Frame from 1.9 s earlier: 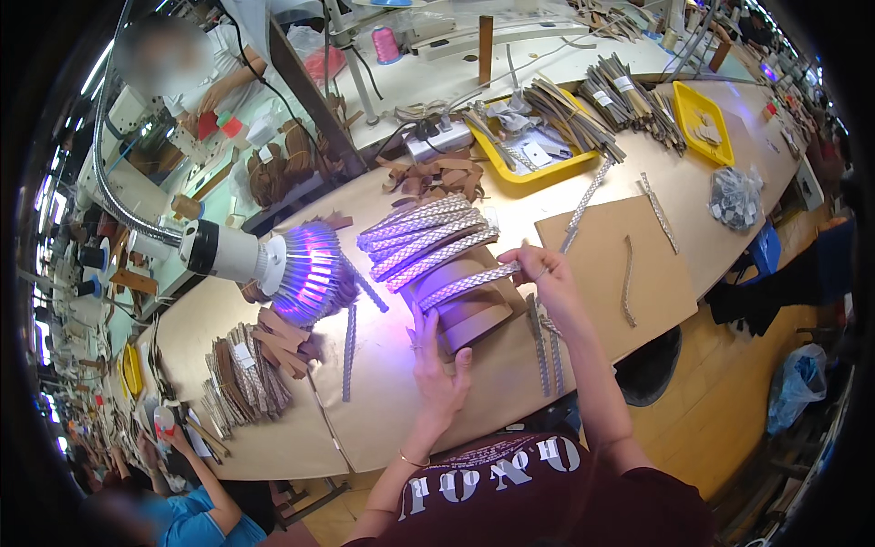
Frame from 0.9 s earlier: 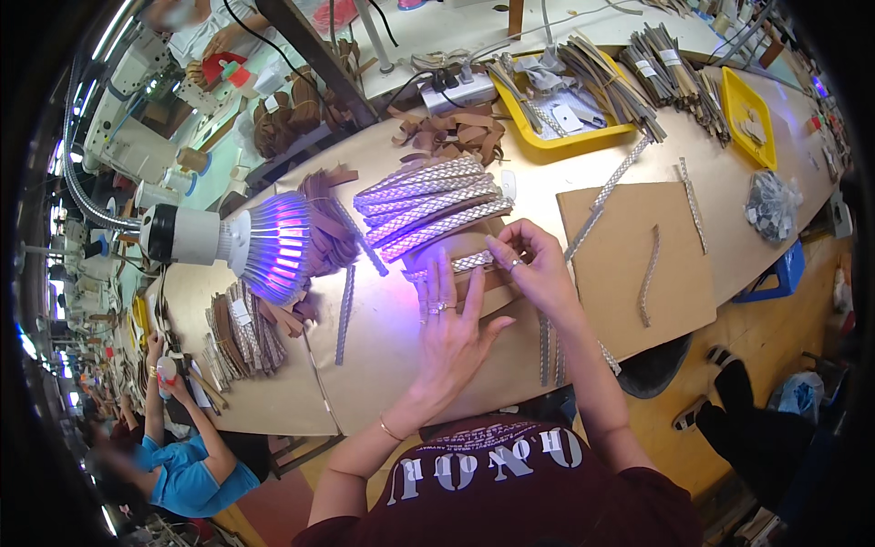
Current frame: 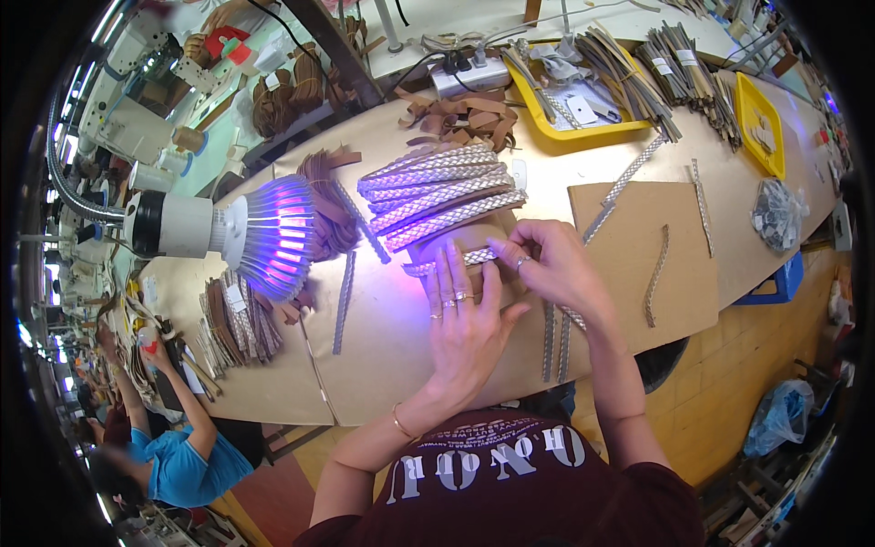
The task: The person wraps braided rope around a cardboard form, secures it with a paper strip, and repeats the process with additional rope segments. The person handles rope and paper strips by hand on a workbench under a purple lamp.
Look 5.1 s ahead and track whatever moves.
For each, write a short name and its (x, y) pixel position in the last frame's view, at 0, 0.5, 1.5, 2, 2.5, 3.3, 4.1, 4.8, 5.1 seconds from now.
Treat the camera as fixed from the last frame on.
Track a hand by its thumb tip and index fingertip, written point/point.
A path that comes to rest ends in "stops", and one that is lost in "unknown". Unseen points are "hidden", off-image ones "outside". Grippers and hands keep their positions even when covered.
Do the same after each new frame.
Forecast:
silver braided strip: (468, 258) (470, 255) (466, 259) (467, 258) (462, 255) (468, 257) (470, 253) (454, 215) (452, 219)
left hand: (521, 305)/(487, 260) (525, 304)/(487, 261) (513, 318)/(483, 267) (519, 311)/(476, 262) (526, 314)/(477, 260) (526, 318)/(475, 260) (508, 305)/(467, 258) (415, 340)/(405, 321) (440, 308)/(432, 287)
right hand: (496, 244)/(513, 256) (487, 241)/(501, 247) (493, 247)/(503, 250) (502, 242)/(514, 250) (500, 236)/(514, 239) (503, 246)/(513, 251) (500, 246)/(500, 243) (530, 155)/(528, 167) (529, 152)/(539, 151)

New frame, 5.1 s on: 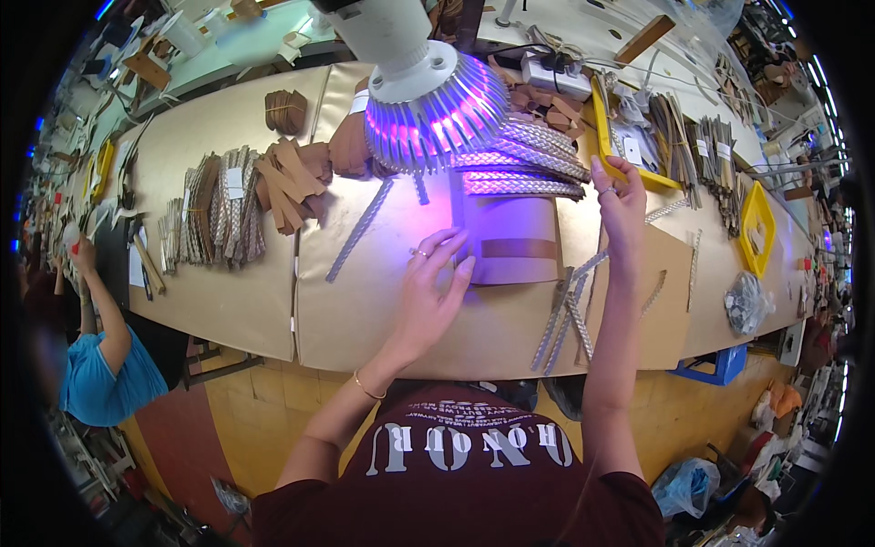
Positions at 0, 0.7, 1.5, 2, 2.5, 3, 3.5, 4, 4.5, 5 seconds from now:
silver braided strip: (666, 209) (666, 209) (667, 226) (581, 228) (496, 260) (476, 250) (535, 175) (535, 236) (502, 228) (507, 230)
brown backing strip: (518, 248) (502, 240) (518, 234) (518, 234) (518, 234) (518, 234) (518, 234) (518, 234) (518, 234) hidden
left hand: (468, 266)/(465, 244) (446, 248)/(433, 235) (438, 274)/(439, 258) (467, 256)/(466, 236) (442, 203)/(451, 181) (435, 207)/(450, 197) (450, 213)/(475, 213) (494, 259)/(507, 257) (516, 289)/(501, 248) (521, 292)/(504, 251)
right hand: (596, 164)/(599, 166) (534, 234)/(552, 230) (652, 213)/(654, 212) (542, 243)/(550, 233) (488, 259)/(486, 243) (489, 269)/(473, 269) (546, 177)/(553, 172) (637, 231)/(696, 207) (540, 223)/(556, 234) (555, 234)/(571, 243)

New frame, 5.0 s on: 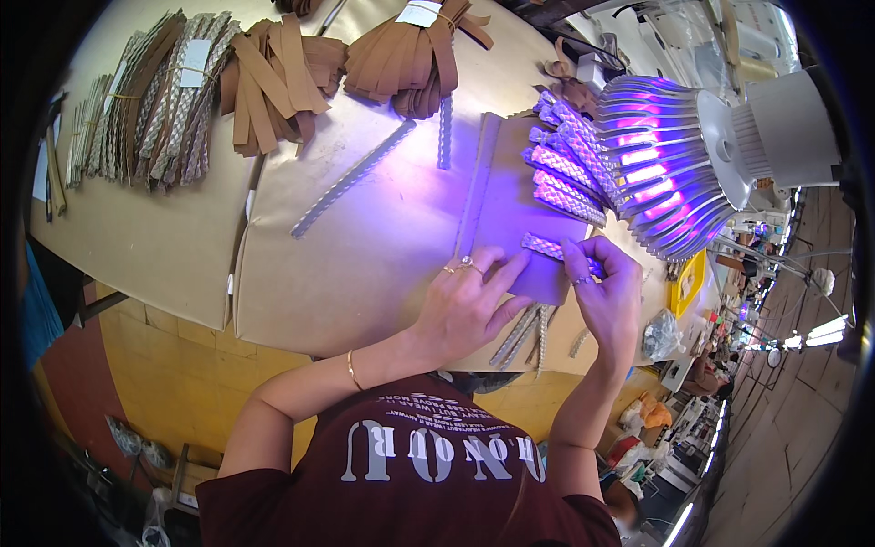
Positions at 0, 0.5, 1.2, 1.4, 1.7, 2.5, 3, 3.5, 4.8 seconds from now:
silver braided strip: (563, 253) (562, 252) (552, 252) (547, 251) (525, 244) (534, 241) (540, 237) (523, 235) (510, 238)
left hand: (523, 300)/(521, 254) (524, 301)/(521, 252) (514, 293)/(511, 238) (504, 291)/(502, 235) (492, 288)/(491, 231) (513, 304)/(533, 245) (524, 301)/(527, 244) (517, 301)/(525, 245) (516, 310)/(525, 256)
right hand: (568, 251)/(575, 262) (565, 245)/(573, 255) (571, 257)/(581, 266) (566, 257)/(575, 261) (550, 249)/(555, 258) (568, 249)/(571, 258) (594, 253)/(590, 262) (563, 245)/(552, 257) (555, 248)/(545, 257)

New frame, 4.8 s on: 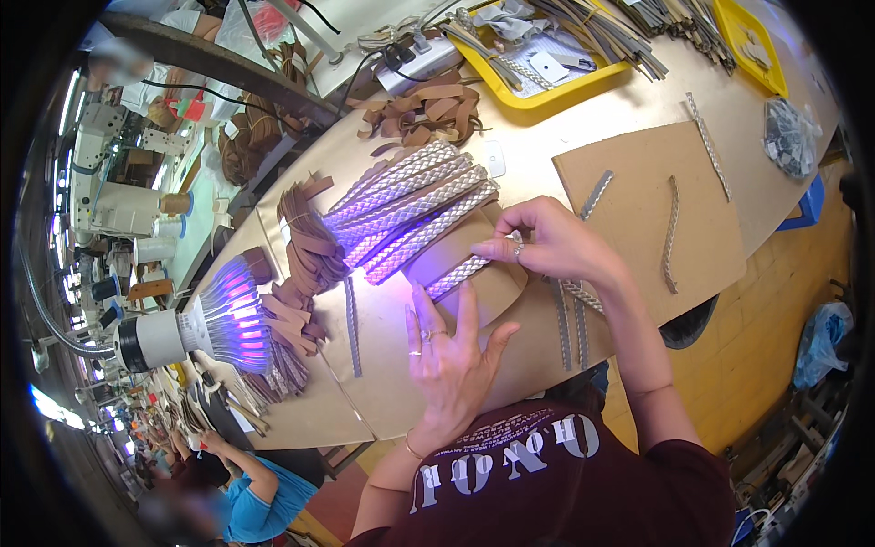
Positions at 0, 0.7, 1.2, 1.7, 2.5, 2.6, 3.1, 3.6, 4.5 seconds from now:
silver braided strip: (470, 265) (472, 260) (472, 265) (471, 277) (427, 225) stops
silver braided strip: (585, 298) (585, 298) (585, 298) (585, 298) (585, 298) (585, 298) (585, 298) (603, 278) (536, 343)
thin silver braided strip: (708, 145) (708, 145) (708, 145) (708, 145) (708, 145) (710, 145) (691, 160) stops
left hand: (512, 323)/(466, 284) (511, 314)/(454, 268) (516, 307)/(459, 269) (477, 333)/(421, 298) (418, 268)/(350, 223) (415, 292)/(356, 252) (504, 358)/(496, 338) (450, 349)/(441, 335) (519, 330)/(530, 315)
right hand: (479, 254)/(504, 254) (486, 234)/(503, 251) (484, 242)/(507, 247) (498, 237)/(512, 245) (681, 156)/(698, 153) (714, 170)/(727, 165) (698, 202)/(706, 201) (613, 287)/(626, 287) (555, 337)/(565, 320)

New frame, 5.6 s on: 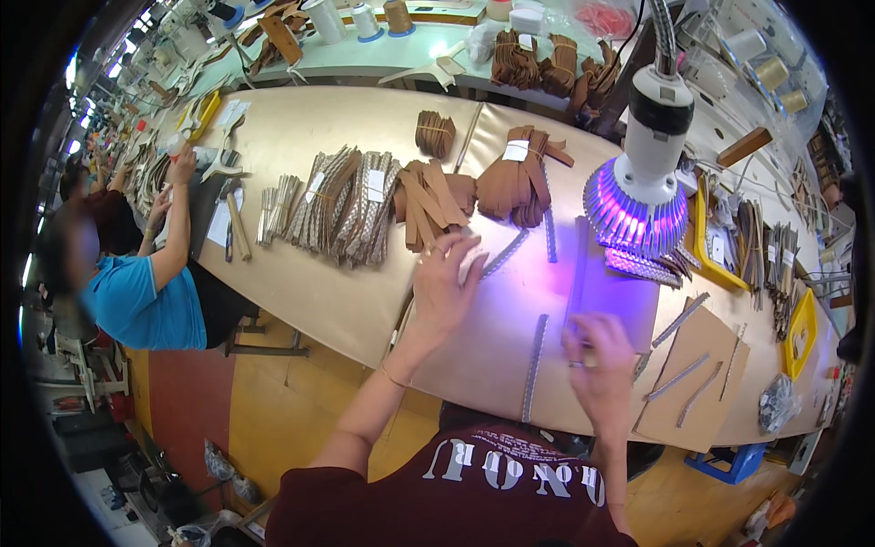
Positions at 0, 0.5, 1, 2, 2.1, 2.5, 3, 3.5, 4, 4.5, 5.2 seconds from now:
large bundle of brown strips: (518, 178) (518, 179) (480, 146) (445, 151) (450, 149) (445, 150) (411, 138) (480, 174) (477, 182) (473, 183) (515, 175)
brown backing strip: hidden hidden hidden hidden hidden (493, 155) (557, 213) (513, 356) stops
brown backing strip: hidden hidden hidden hidden hidden hidden hidden hidden hidden (499, 195) (537, 285)
left hand: (482, 259)/(476, 242) (554, 152)/(501, 125) (477, 131)/(499, 134) (434, 128)/(480, 119) (444, 130)/(481, 117) (438, 133)/(480, 114) (381, 119)/(422, 86) (468, 175)/(484, 150) (478, 202)/(492, 172) (480, 196)/(490, 178) (522, 167)/(511, 110)
right hand: (569, 332)/(576, 320) (525, 214)/(550, 190) (518, 189)/(529, 183) (542, 147)/(560, 138) (524, 149)/(547, 134) (491, 160)/(487, 161) (562, 200)/(548, 203) (508, 220)/(534, 195) (488, 218)/(496, 202) (515, 223)/(514, 196) (525, 337)/(542, 313)

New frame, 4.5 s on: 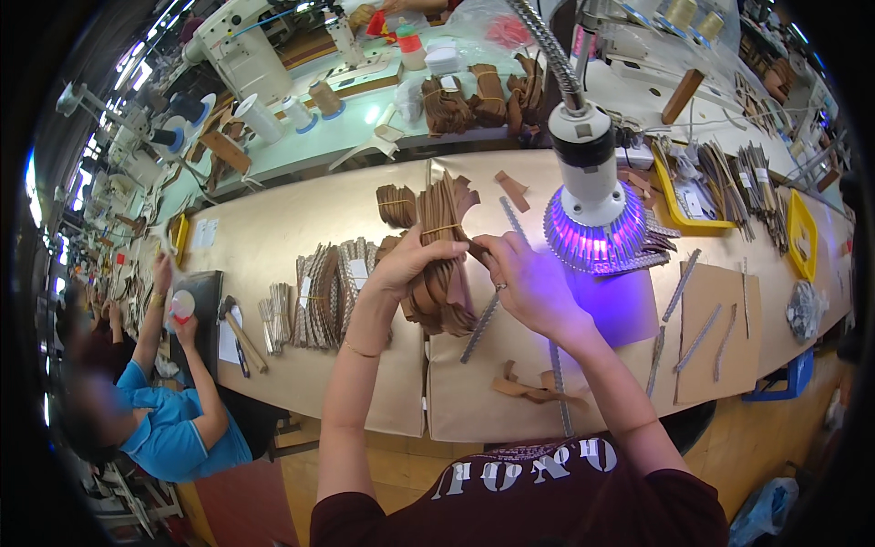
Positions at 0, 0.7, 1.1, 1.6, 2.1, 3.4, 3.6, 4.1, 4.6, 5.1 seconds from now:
large bundle of brown strips: (444, 249) (480, 221) (484, 231) stops
brown backing strip: (536, 391) (536, 391) (515, 382) (535, 380) (576, 382) (630, 295) stops
brown backing strip: (472, 249) (536, 314) stops
brown backing strip: hidden hidden hidden hidden (513, 374) (497, 379) (497, 379) (490, 377) (456, 373) (594, 365)
brown backing strip: hidden hidden hidden hidden (525, 395) (509, 391) (509, 391) (509, 391) (495, 388) (559, 415)
left hand: (455, 254)/(459, 233) (485, 209)/(456, 159) (469, 369)/(473, 355) (524, 381)/(533, 371) (500, 352)/(500, 354) (581, 325)/(604, 297) (569, 340)/(585, 308) (488, 351)/(477, 351) (432, 353)/(430, 350) (582, 357)/(577, 343)
right hand: (494, 268)/(485, 243) (541, 363)/(549, 336) (516, 398)/(525, 378) (534, 381)/(536, 370) (642, 380)/(645, 364) (669, 276)/(663, 268) (675, 284)/(667, 286) (551, 396)/(555, 383) (508, 433)/(520, 414) (598, 378)/(597, 349)

